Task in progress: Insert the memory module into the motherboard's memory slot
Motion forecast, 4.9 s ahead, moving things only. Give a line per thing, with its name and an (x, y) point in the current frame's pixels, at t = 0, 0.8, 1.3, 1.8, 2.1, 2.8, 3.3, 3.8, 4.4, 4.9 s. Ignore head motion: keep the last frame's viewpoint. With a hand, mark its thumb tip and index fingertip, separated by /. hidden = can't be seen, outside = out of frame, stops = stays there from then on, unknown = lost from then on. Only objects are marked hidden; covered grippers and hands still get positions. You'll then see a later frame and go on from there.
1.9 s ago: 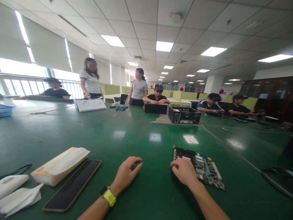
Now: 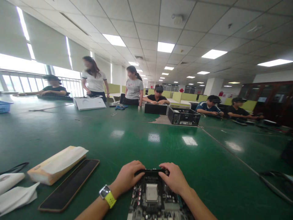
right hand: (163, 171)/(161, 166) (163, 171)/(161, 175) (163, 172)/(162, 175) (163, 172)/(161, 174) (163, 172)/(162, 174) (165, 171)/(163, 173) stops

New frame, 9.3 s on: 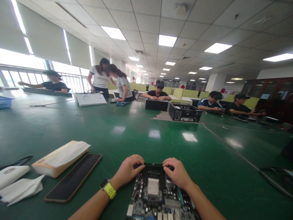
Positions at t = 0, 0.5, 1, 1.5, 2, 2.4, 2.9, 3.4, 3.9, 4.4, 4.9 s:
black motherboard: (162, 189) (162, 189) (162, 189) (162, 189) (162, 189) (162, 189) (162, 189) (162, 189) (162, 189) (164, 188) (189, 169)
green memory module: (154, 164) (154, 165) (154, 165) (154, 165) (154, 165) (153, 166) (154, 167) (154, 167) (154, 167) (153, 167) (179, 151)
left hand: (146, 165)/(146, 166) (146, 165)/(146, 166) (147, 165)/(147, 166) (148, 165)/(148, 167) (147, 164)/(147, 165) (141, 160)/(144, 161) (144, 162)/(144, 164) (145, 163)/(145, 164) (144, 159)/(144, 160) (140, 155)/(141, 157) (141, 157)/(142, 158)
right hand: (167, 166)/(164, 168) (167, 167)/(164, 169) (166, 167)/(165, 168) (166, 167)/(165, 168) (167, 167)/(165, 167) (168, 166)/(166, 168) (169, 165)/(167, 167) (167, 162)/(168, 166) (171, 157)/(169, 161) outside/(123, 195) (164, 164)/(164, 164)

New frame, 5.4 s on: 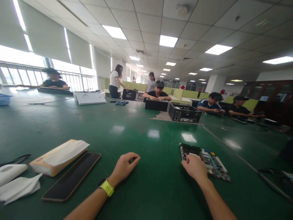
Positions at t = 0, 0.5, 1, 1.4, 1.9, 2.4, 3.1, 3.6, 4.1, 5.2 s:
black motherboard: (203, 161) (170, 188) (167, 188) (161, 194) stops
green memory module: (191, 148) (157, 165) (155, 167) (153, 170) (154, 168) stops
left hand: (141, 158)/(142, 159) (149, 166)/(150, 162) (148, 172)/(149, 169) (145, 170)/(145, 168) (146, 169)/(145, 169) (147, 168)/(146, 169) (147, 169)/(147, 169) stops
right hand: (186, 159)/(188, 163) (148, 209)/(148, 201) (167, 170)/(166, 165) (167, 171)/(165, 174) (165, 166)/(165, 171) (166, 168)/(165, 171) (167, 171)/(168, 171) (166, 171)/(165, 173) (166, 171)/(165, 172) (167, 170)/(168, 173)

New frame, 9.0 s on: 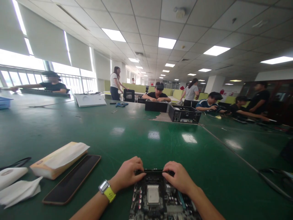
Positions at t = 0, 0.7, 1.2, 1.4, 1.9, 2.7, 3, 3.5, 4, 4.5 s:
black motherboard: (163, 197) (163, 197) (163, 197) (163, 197) (163, 197) (178, 182) (182, 178) (211, 162) (207, 161) (171, 185)
green memory module: (154, 170) (154, 170) (155, 170) (155, 170) (155, 171) (153, 171) (172, 157) (198, 148) (193, 149) (158, 165)
left hand: (147, 173)/(145, 174) (147, 170)/(146, 174) (148, 170)/(147, 173) (148, 170)/(147, 173) (147, 172)/(147, 172) (144, 160)/(146, 159) (143, 160)/(145, 159) (144, 160)/(145, 162) (144, 161)/(145, 163) (147, 164)/(148, 159)
right hand: (165, 172)/(165, 174) (166, 170)/(165, 173) (166, 170)/(166, 174) (166, 170)/(166, 174) (168, 165)/(167, 170) unknown

